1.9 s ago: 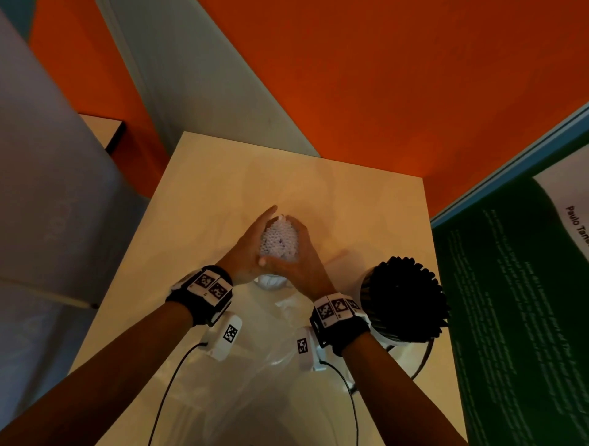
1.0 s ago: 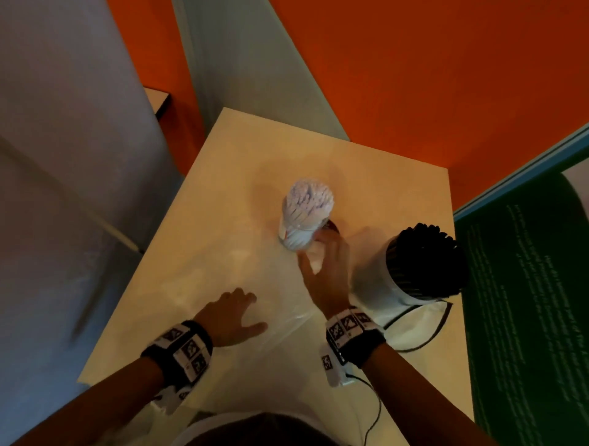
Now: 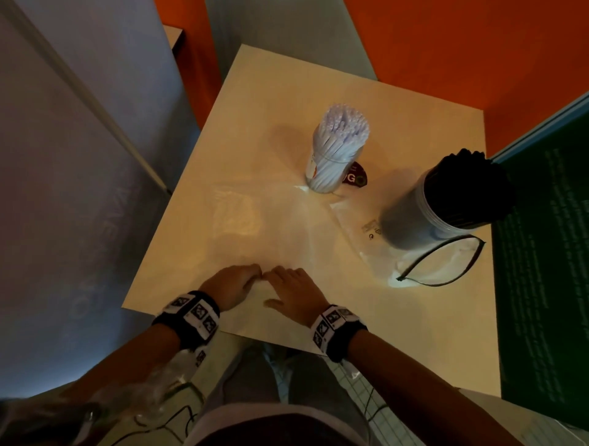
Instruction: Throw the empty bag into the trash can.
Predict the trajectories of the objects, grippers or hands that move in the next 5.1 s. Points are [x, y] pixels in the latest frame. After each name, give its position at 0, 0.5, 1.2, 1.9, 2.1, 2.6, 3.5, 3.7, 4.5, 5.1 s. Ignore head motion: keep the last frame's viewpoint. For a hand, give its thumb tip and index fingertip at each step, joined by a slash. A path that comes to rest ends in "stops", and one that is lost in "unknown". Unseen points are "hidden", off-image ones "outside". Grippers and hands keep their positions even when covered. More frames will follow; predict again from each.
plastic cup of black straws: [445, 201] [445, 201] [445, 201] [445, 201] [445, 201] [445, 201] [445, 201] [445, 201] [447, 201] [490, 176]
clear plastic bag: [262, 235] [271, 234] [264, 239] [270, 247] [270, 252] [271, 259] [280, 269] [286, 271] hidden hidden
frosted bag with black zipper: [402, 246] [402, 246] [402, 246] [402, 246] [402, 246] [402, 246] [402, 246] [402, 246] [397, 245] [381, 252]
left hand: [255, 277]/[260, 276] [232, 297]/[248, 289] [258, 286]/[264, 271] [256, 270]/[258, 270] [258, 282]/[261, 264] [261, 282]/[265, 263] [261, 278]/[266, 262] [270, 255]/[276, 250] [353, 240]/[393, 229] [349, 252]/[357, 238]
right hand: [269, 297]/[265, 277] [263, 297]/[263, 281] [279, 281]/[269, 277] [262, 287]/[271, 273] [276, 270]/[274, 265] [277, 272]/[274, 265] [288, 266]/[285, 264] [287, 268]/[281, 264] [434, 229]/[448, 210] [508, 197]/[497, 199]

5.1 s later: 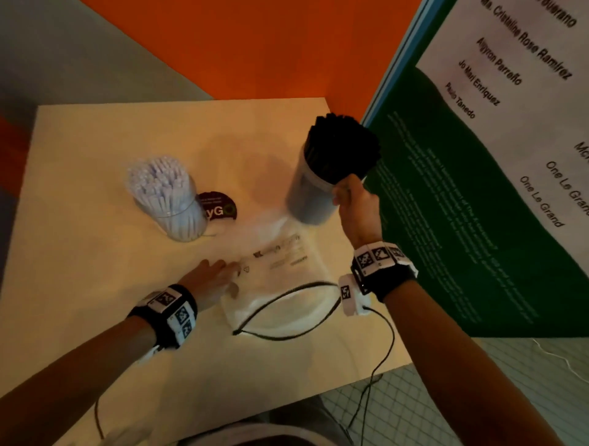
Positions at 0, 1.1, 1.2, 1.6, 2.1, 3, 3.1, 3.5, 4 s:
frosted bag with black zipper: [274, 274] [247, 283] [247, 282] [253, 293] [251, 290] [254, 302] [254, 306] [247, 320] [252, 335]
left hand: [238, 293]/[244, 272] [219, 320]/[227, 288] [219, 319]/[227, 287] [239, 354]/[254, 329] [254, 339]/[260, 318] [244, 326]/[249, 316] [243, 325]/[240, 324] [240, 327]/[241, 324] [241, 343]/[243, 321]
right hand: [344, 188]/[338, 192] [256, 388]/[258, 340] [268, 379]/[262, 344] [257, 327]/[251, 322] [266, 324]/[253, 315] [259, 328]/[259, 317] [256, 346]/[256, 324] [252, 323]/[251, 310] [264, 325]/[262, 328]

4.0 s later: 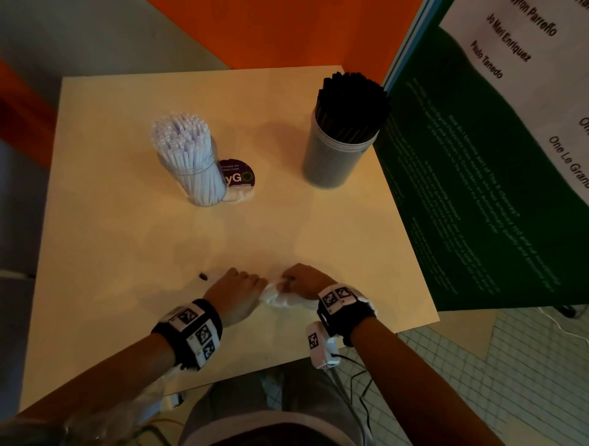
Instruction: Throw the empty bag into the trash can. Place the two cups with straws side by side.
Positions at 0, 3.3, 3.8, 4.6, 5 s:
clear cup of white straws: [190, 160] [190, 160] [190, 161] [184, 133] [189, 114]
plastic cup of black straws: [344, 130] [344, 130] [341, 131] [271, 108] [243, 95]
left hand: [261, 299]/[263, 281] [126, 311]/[134, 298] [183, 199]/[190, 174] [176, 148]/[178, 143] [183, 128]/[182, 125]
right hand: [283, 284]/[282, 288] [365, 333]/[367, 337] [315, 168]/[317, 151] [267, 124]/[270, 131] [243, 114]/[245, 120]

